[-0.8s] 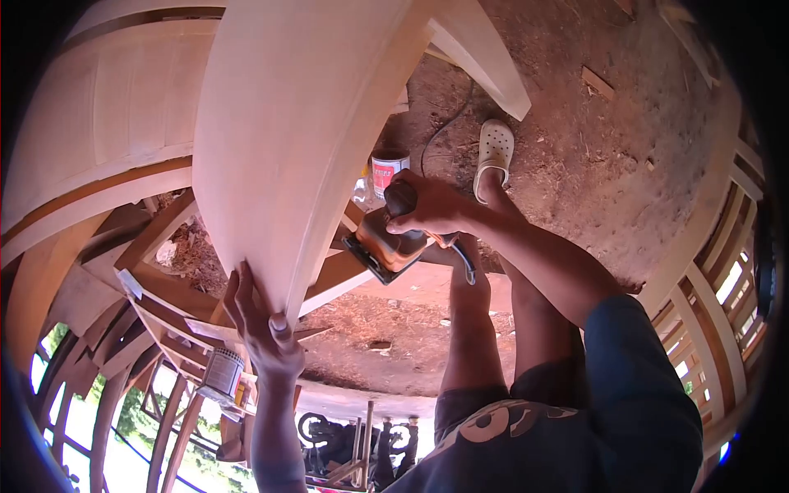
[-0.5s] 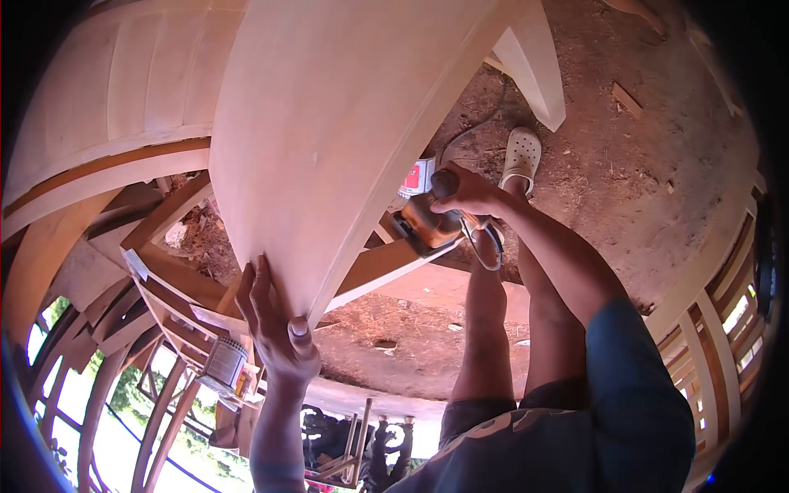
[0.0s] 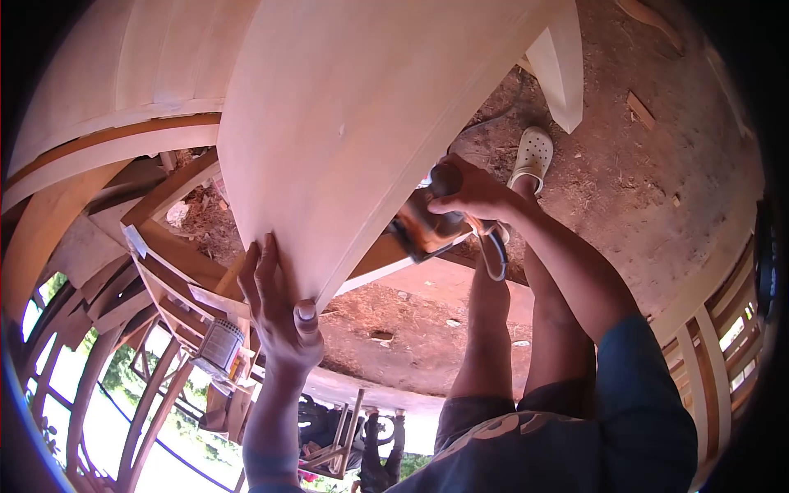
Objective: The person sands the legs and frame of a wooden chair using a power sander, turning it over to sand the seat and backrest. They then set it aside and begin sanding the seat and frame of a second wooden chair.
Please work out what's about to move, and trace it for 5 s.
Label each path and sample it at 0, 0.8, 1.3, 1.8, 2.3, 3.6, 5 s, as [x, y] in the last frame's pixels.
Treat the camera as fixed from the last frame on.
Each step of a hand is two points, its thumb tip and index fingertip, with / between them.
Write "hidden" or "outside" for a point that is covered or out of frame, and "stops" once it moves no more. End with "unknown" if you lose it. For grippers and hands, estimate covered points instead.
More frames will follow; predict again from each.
orange and black power sander: [432, 219] [395, 239] [391, 237] [463, 213] [449, 219] [398, 253] [464, 219]
right hand: [432, 211]/[437, 172] [373, 225]/[370, 165] [369, 219]/[375, 160] [465, 206]/[468, 174] [455, 215]/[457, 177] [386, 234]/[389, 172] [468, 214]/[469, 181]

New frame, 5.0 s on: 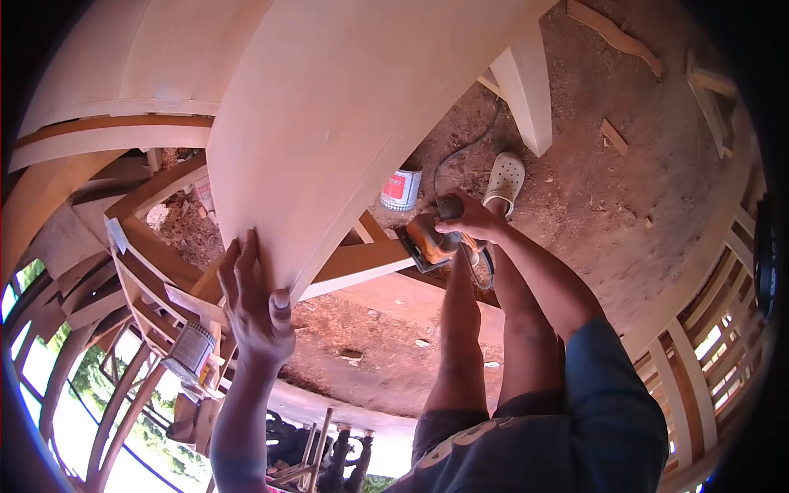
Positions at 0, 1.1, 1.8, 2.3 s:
orange and black power sander: [434, 235] [436, 321] [498, 244] [502, 226]
left hand: [281, 295]/[250, 231] [291, 282]/[240, 239] [548, 239]/[491, 234] [502, 237]/[472, 230]
right hand: [437, 230]/[440, 199] [448, 321]/[452, 263] [510, 269]/[510, 214] [522, 264]/[490, 240]

